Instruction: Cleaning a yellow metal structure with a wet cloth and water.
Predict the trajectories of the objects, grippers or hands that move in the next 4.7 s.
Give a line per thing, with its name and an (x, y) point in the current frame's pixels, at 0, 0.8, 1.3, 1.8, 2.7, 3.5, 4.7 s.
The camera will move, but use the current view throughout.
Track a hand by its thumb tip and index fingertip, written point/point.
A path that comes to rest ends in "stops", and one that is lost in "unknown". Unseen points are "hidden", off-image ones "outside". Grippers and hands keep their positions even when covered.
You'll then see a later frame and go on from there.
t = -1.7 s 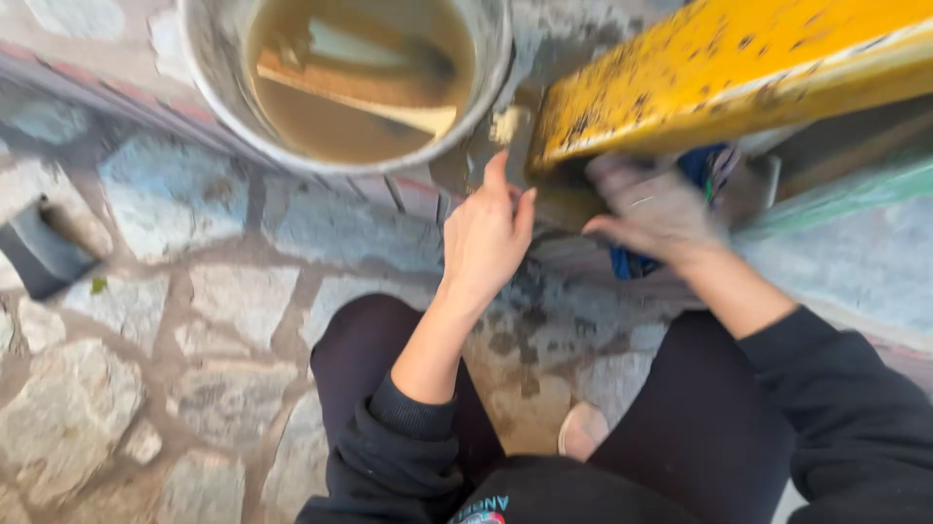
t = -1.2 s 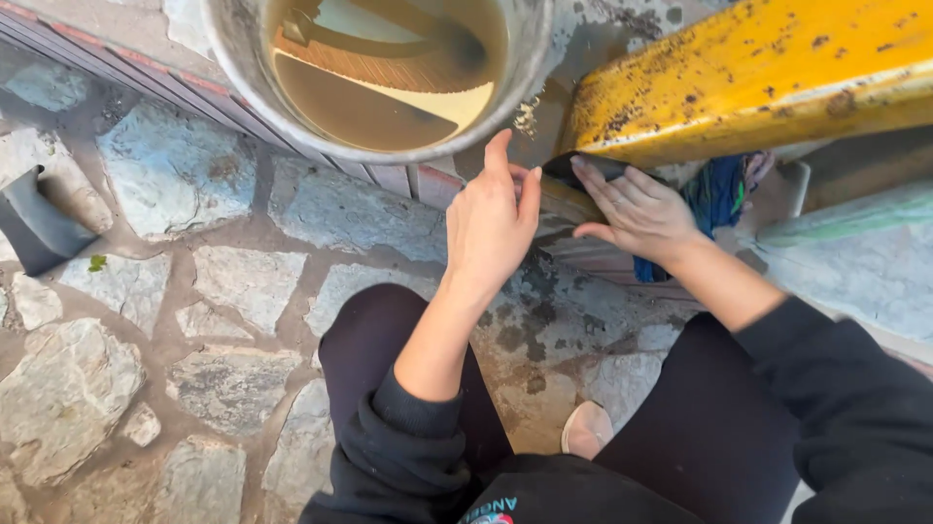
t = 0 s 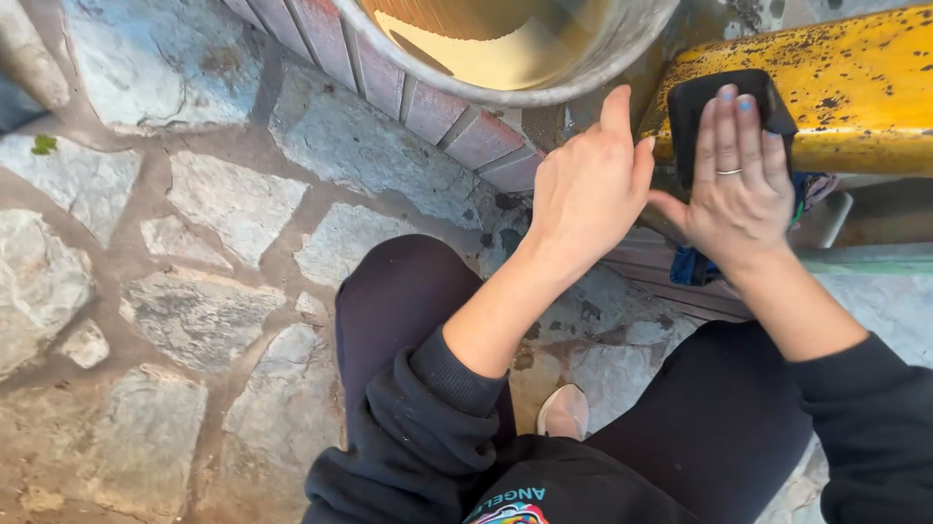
black sandpaper sheet: (729, 119) (735, 135) (681, 139) (689, 142) hidden outside outside
left hand: (645, 143)/(622, 90) (650, 139)/(625, 85) (626, 116)/(604, 73) (631, 125)/(610, 79) (641, 127)/(623, 84) (629, 162)/(605, 160) (629, 210)/(602, 181)
right hand: (638, 202)/(712, 104) (674, 197)/(733, 128) (616, 201)/(677, 131) (636, 193)/(709, 124) unknown

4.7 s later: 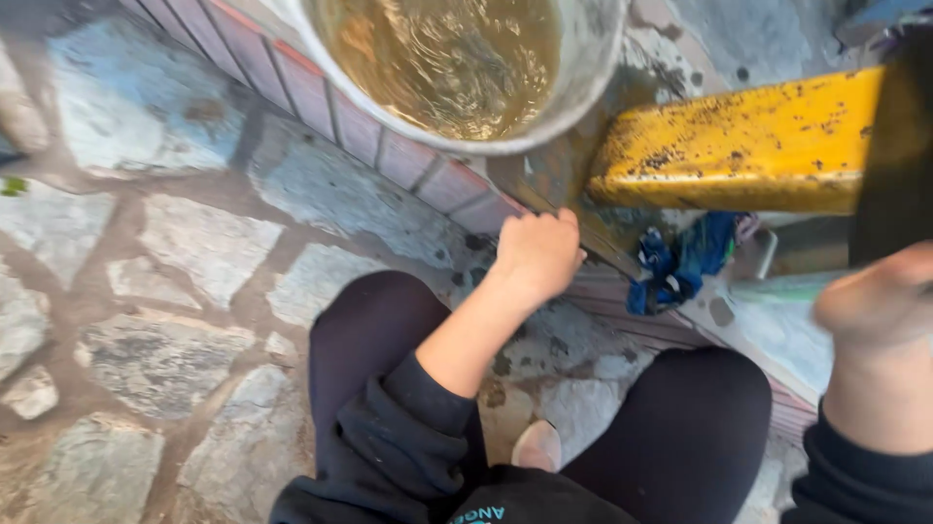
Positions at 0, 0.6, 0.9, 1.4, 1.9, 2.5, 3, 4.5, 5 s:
black sandpaper sheet: (895, 160) (618, 194) (914, 214) (700, 194) (646, 184) (606, 189) (761, 205) (910, 223) (913, 255)
left hand: (584, 251)/(559, 224) (571, 249)/(553, 209) (534, 229)/(507, 207) (534, 250)/(512, 227) (566, 258)/(545, 221) (545, 260)/(560, 193) (579, 268)/(572, 200) (572, 260)/(565, 209) (561, 250)/(551, 198)
right hand: (860, 278)/(904, 262) (640, 240)/(609, 209) (835, 229)/outside (672, 233)/(674, 194) (652, 234)/(623, 195) (610, 228)/(582, 191) (694, 239)/(711, 197) (886, 196)/outside outside

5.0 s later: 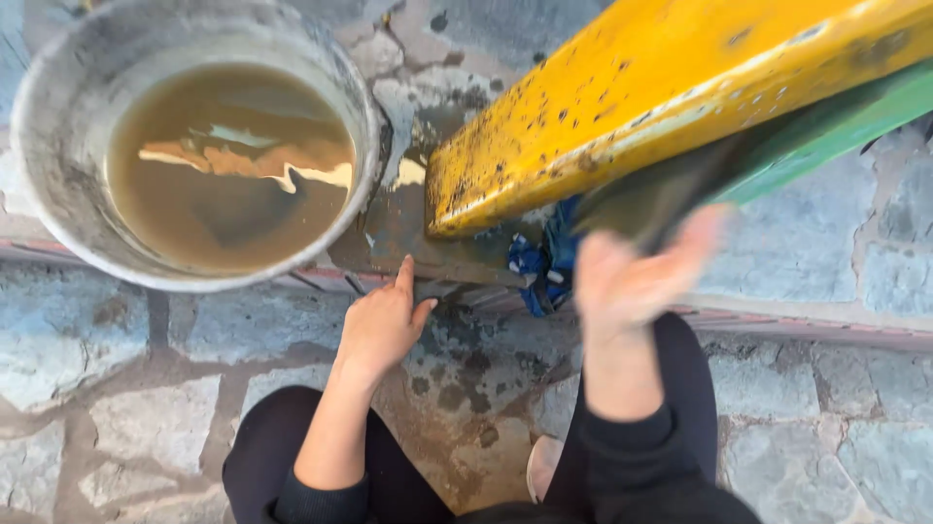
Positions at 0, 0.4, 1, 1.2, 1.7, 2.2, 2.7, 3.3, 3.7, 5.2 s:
black sandpaper sheet: (656, 201) (641, 215) (625, 218) (616, 210) (515, 247) (537, 225) (534, 235) (492, 252) (496, 246) (491, 256)
left hand: (429, 300)/(405, 257) (434, 291)/(411, 255) (428, 290)/(411, 262) (432, 296)/(413, 264) (428, 306)/(406, 270) (438, 314)/(414, 276) (431, 305)/(407, 270) (427, 305)/(402, 264) (429, 307)/(401, 265) (439, 309)/(410, 260)
right hand: (706, 230)/(713, 201) (755, 204)/(696, 156) (708, 219)/(654, 171) (711, 211)/(669, 190) (593, 231)/(571, 207) (566, 244)/(526, 221) (600, 229)/(563, 213) (565, 232)/(518, 203) (568, 238)/(527, 218) (565, 232)/(534, 206)

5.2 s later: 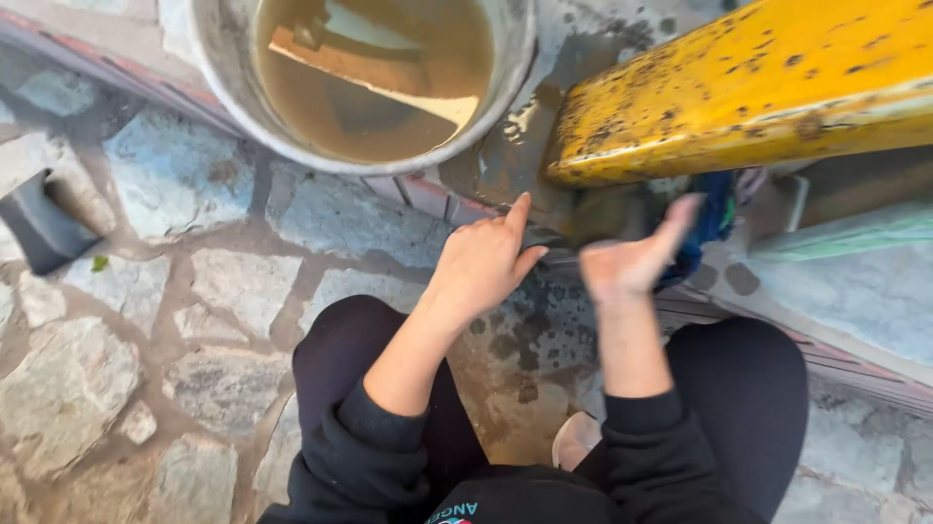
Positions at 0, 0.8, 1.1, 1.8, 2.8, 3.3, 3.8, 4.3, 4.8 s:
black sandpaper sheet: (612, 215) (675, 207) (660, 193) (629, 203) (630, 209) (634, 209) (715, 196) (790, 220) (872, 186)
left hand: (538, 255)/(522, 197) (528, 226)/(522, 189) (493, 229)/(484, 204) (476, 267)/(472, 234) (478, 263)/(465, 222) (473, 269)/(459, 221) (478, 265)/(458, 222) (489, 244)/(466, 218) (516, 261)/(493, 224)
right hand: (715, 209)/(678, 172) (734, 204)/(668, 184) (679, 199)/(654, 161) (599, 215)/(630, 177) (603, 214)/(637, 177) (602, 209)/(636, 171) (666, 218)/(721, 164) (745, 222)/(792, 181) (754, 168)/(853, 166)

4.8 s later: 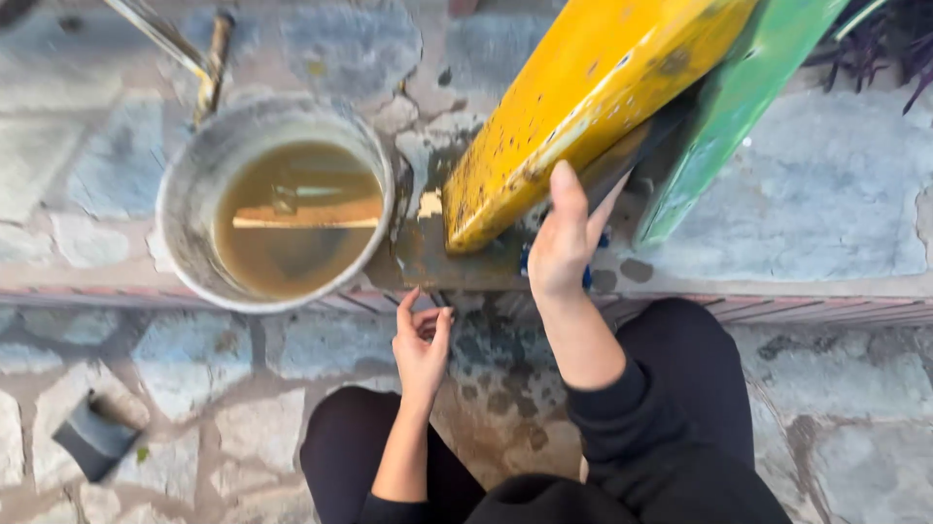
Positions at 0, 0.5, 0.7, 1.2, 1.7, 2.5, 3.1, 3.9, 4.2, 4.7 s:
black sandpaper sheet: (612, 167) (541, 231) (654, 146) (571, 211) (585, 199) (539, 239) (486, 263) (494, 259) (489, 261) (502, 255)
left hand: (446, 313)/(418, 291) (450, 321)/(424, 297) (459, 322)/(430, 297) (457, 314)/(433, 291) (467, 311)/(441, 285) (446, 288)/(429, 265) (439, 252)/(427, 237) (435, 272)/(420, 249) (435, 274)/(420, 250) (440, 280)/(420, 249)
right hand: (535, 186)/(600, 159) (502, 206)/(560, 178) (621, 177)/(656, 151) (576, 204)/(556, 198) (591, 189)/(599, 180) (558, 216)/(553, 203) (507, 221)/(490, 205) (517, 233)/(536, 203) (525, 230)/(531, 203) (531, 236)/(531, 196)

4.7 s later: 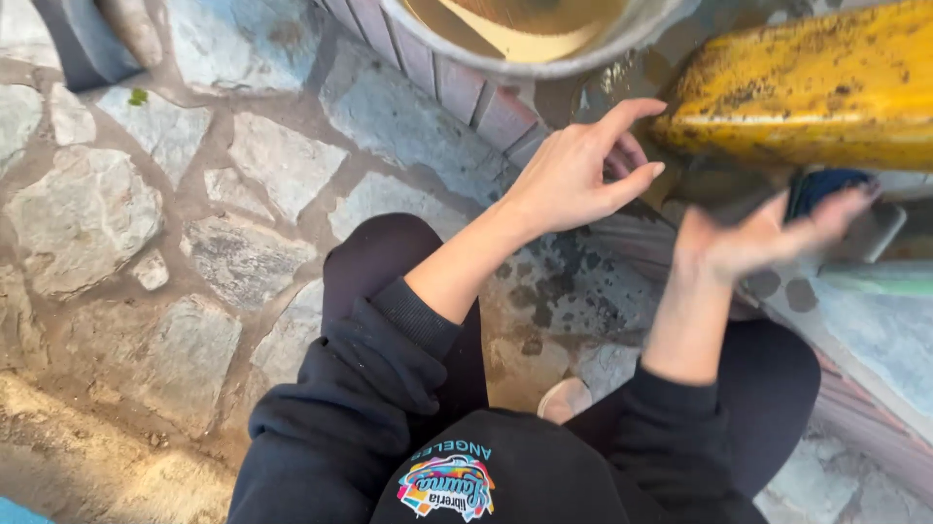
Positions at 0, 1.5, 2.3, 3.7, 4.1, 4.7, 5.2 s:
black sandpaper sheet: (729, 192) (908, 211) outside (931, 220) (834, 204) (759, 204) (720, 208)
left hand: (654, 172)/(659, 114) (657, 158)/(643, 121) (669, 157)/(660, 98) (667, 186)/(658, 126) (667, 186)/(658, 127) (652, 196)/(644, 141) (651, 195)/(641, 141)
right hand: (835, 209)/(826, 147) outside outside outside outside (914, 249)/(875, 167) (836, 239)/(794, 168)

